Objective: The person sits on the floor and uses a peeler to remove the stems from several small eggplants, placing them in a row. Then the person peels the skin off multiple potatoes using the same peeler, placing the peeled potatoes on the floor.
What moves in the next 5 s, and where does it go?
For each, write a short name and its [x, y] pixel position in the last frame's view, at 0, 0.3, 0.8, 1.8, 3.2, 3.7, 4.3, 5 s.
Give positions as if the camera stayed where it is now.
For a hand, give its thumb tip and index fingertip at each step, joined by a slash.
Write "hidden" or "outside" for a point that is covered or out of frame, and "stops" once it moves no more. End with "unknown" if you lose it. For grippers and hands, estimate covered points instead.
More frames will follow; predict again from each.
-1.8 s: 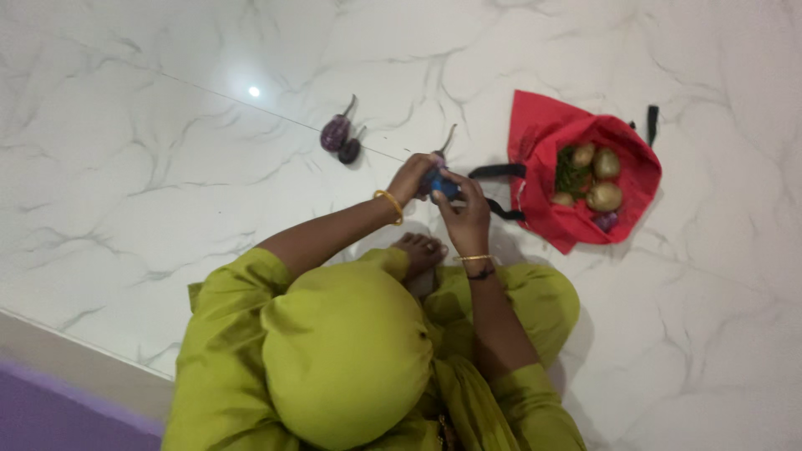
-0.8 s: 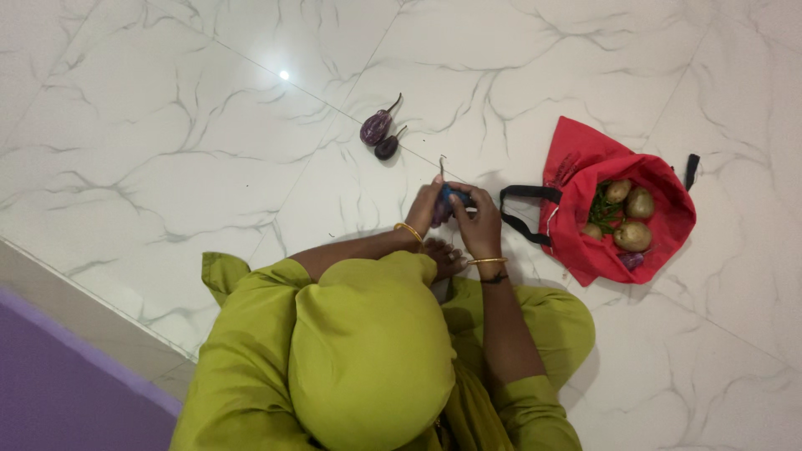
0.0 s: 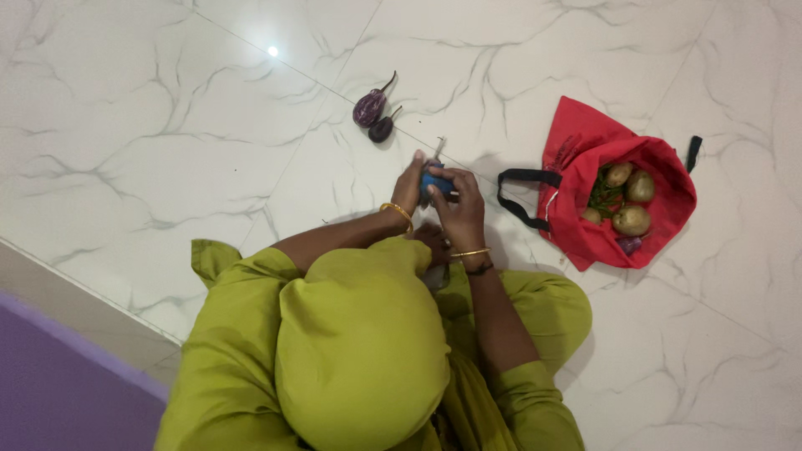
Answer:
small blue cloth: [435, 183] [451, 177] [448, 177] [448, 174] [460, 178] [560, 171] [641, 235] [502, 202]
medium purple eggplant: [430, 179] [434, 196] [438, 199] [437, 194] [399, 124] [397, 126] [400, 133] [400, 133]
small purple eggplant: [629, 244] [629, 244] [629, 244] [629, 244] [629, 244] [629, 244] [573, 220] [500, 189]
left hand: [415, 153]/[434, 177] [416, 161]/[443, 193] [424, 169]/[440, 198] [424, 169]/[436, 202] [409, 140]/[400, 109] [407, 150]/[406, 124] [455, 267]/[442, 251] [453, 172]/[469, 182]
right hand: [430, 186]/[435, 171] [447, 177]/[450, 166] [447, 178]/[448, 168] [449, 178]/[448, 165] [461, 178]/[462, 165] [570, 173]/[576, 158] [628, 228]/[660, 232] [496, 187]/[505, 178]

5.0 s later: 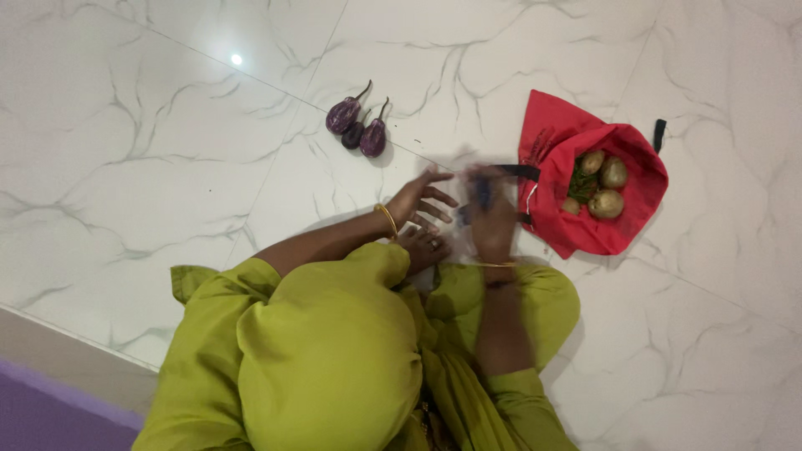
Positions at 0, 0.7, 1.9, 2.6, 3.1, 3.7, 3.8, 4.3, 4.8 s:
small blue cloth: [477, 198] [416, 194] [408, 185] [420, 190] [437, 186] [442, 176] [436, 178] [435, 176] [429, 181]
small purple eggplant: [476, 185] [405, 175] [397, 193] [410, 180] [419, 199] [426, 190] [423, 174] [422, 186] [416, 166]
left hand: [429, 172]/[447, 180] [389, 140]/[424, 157] [381, 163]/[399, 176] [395, 158]/[415, 182] [413, 163]/[420, 199] [422, 160]/[431, 183] [417, 157]/[425, 178] [413, 166]/[422, 187] [406, 156]/[423, 156]
right hand: [470, 184]/[479, 174] [412, 197]/[419, 171] [405, 195]/[397, 171] [412, 194]/[420, 182] [430, 184]/[431, 169] [437, 177]/[438, 162] [430, 181]/[432, 166] [429, 181]/[432, 168] [424, 183]/[425, 164]

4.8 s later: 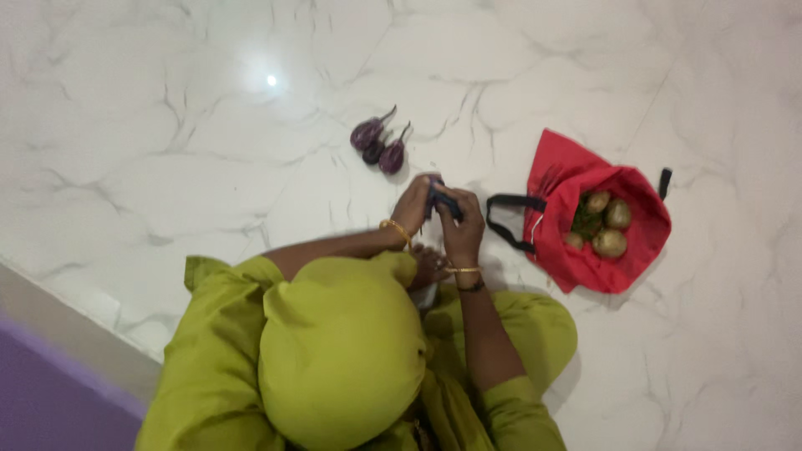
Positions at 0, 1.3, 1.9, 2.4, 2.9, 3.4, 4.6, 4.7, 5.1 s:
small blue cloth: [444, 202] [454, 198] [465, 197] [442, 202] [428, 200] [432, 204] [424, 210] [424, 212] [431, 212]
small purple eggplant: [432, 188] [441, 203] [444, 198] [431, 188] [418, 180] [421, 180] [408, 176] [408, 177] [407, 166]
left hand: [423, 177]/[440, 180] [441, 178]/[450, 186] [437, 193]/[435, 189] [430, 189]/[433, 188] [414, 168]/[414, 182] [413, 172]/[416, 179] [421, 178]/[408, 176] [421, 180]/[407, 174] [412, 185]/[414, 162]
right hand: [439, 204]/[442, 186] [454, 200]/[456, 188] [468, 202]/[463, 193] [440, 202]/[446, 188] [428, 204]/[430, 183] [427, 203]/[429, 186] [421, 210]/[426, 197] [421, 213]/[425, 199] [427, 214]/[428, 198]

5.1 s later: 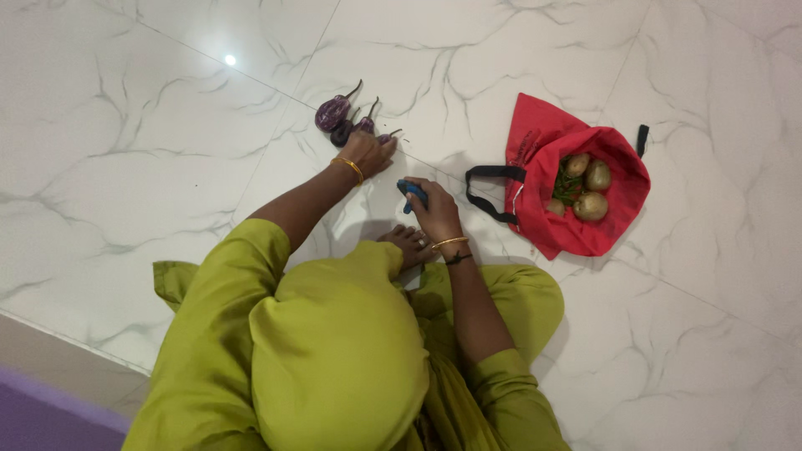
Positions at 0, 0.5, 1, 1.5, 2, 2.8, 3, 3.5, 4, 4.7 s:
small blue cloth: [412, 193] [425, 187] [436, 187] [433, 190] [430, 194] [587, 213] [562, 198] hidden hidden [574, 214]
large striped purple eggplant: [331, 114] [331, 114] [323, 108] [311, 79] [318, 92] [321, 99] stops
left hand: [389, 163]/[390, 137] [378, 171]/[389, 147] [375, 149]/[387, 136] [382, 167]/[393, 126] [321, 107]/[309, 76] [405, 148]/[402, 101] [447, 224]/[460, 185] [434, 267]/[449, 244] [431, 268]/[442, 245] [430, 260]/[447, 251]
right hand: [408, 195]/[408, 178] [421, 187]/[421, 170] [429, 189]/[431, 171] [427, 192]/[428, 173] [426, 195]/[426, 177] [576, 205]/[585, 196] [553, 204]/[568, 185] [535, 192]/[538, 168] [570, 188]/[576, 171] [549, 228]/[591, 202]

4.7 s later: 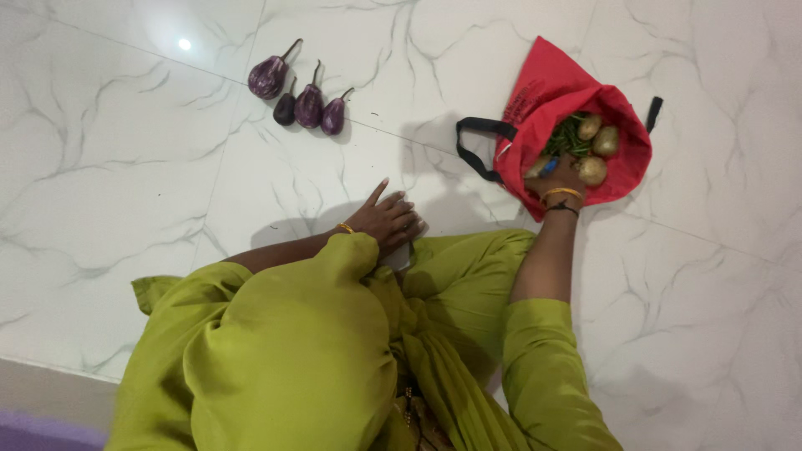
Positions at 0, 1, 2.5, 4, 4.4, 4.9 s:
small blue cloth: [550, 167] [502, 159] [367, 149] [376, 160] [383, 141] [381, 137]
oval brown potato: [538, 168] [475, 141] [357, 165] [357, 151] [391, 177] [379, 167]
left hand: [402, 235]/[419, 223] [408, 175]/[410, 176] [381, 157]/[375, 162] [353, 155]/[349, 147] [380, 179]/[382, 163] [370, 171]/[357, 149]
right hand: [526, 184]/[567, 151] [469, 150]/[506, 131] [388, 143]/[370, 134] [372, 161]/[368, 136] [395, 148]/[379, 126] [384, 174]/[387, 129]

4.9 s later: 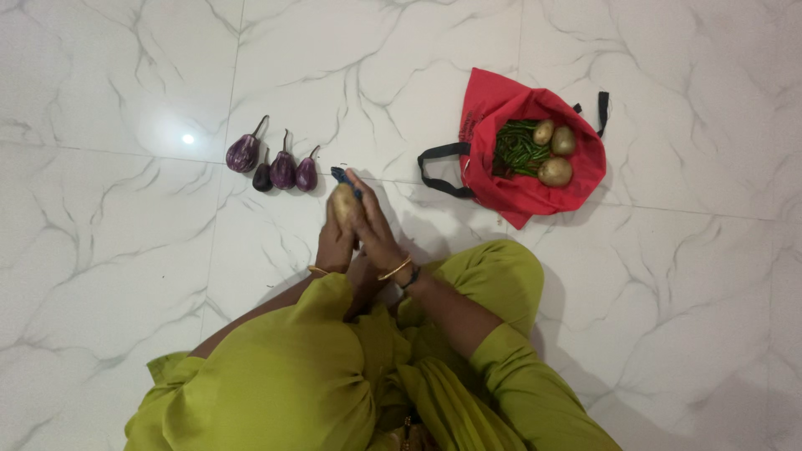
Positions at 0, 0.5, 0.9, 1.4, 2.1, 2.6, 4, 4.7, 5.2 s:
small blue cloth: [345, 179] [340, 198] [326, 198] [323, 202] [338, 194] [331, 198] [321, 214] [333, 204] [358, 183]
oval brown potato: [345, 205] [336, 214] [336, 222] [341, 234] [345, 228] [342, 234] [333, 229] [322, 198] [351, 218]
left hand: [349, 212]/[337, 195] [309, 200]/[335, 196] [311, 198]/[338, 199] [317, 206]/[329, 195] [325, 201]/[336, 200] [320, 206]/[337, 201] [315, 205]/[345, 210] [298, 190]/[339, 199] [335, 201]/[357, 220]
right hand: [353, 210]/[350, 171] [338, 214]/[339, 189] [336, 204]/[323, 193] [333, 210]/[319, 201] [343, 204]/[329, 193] [335, 211]/[319, 193] [339, 230]/[313, 210] [346, 223]/[323, 198] [364, 184]/[352, 183]

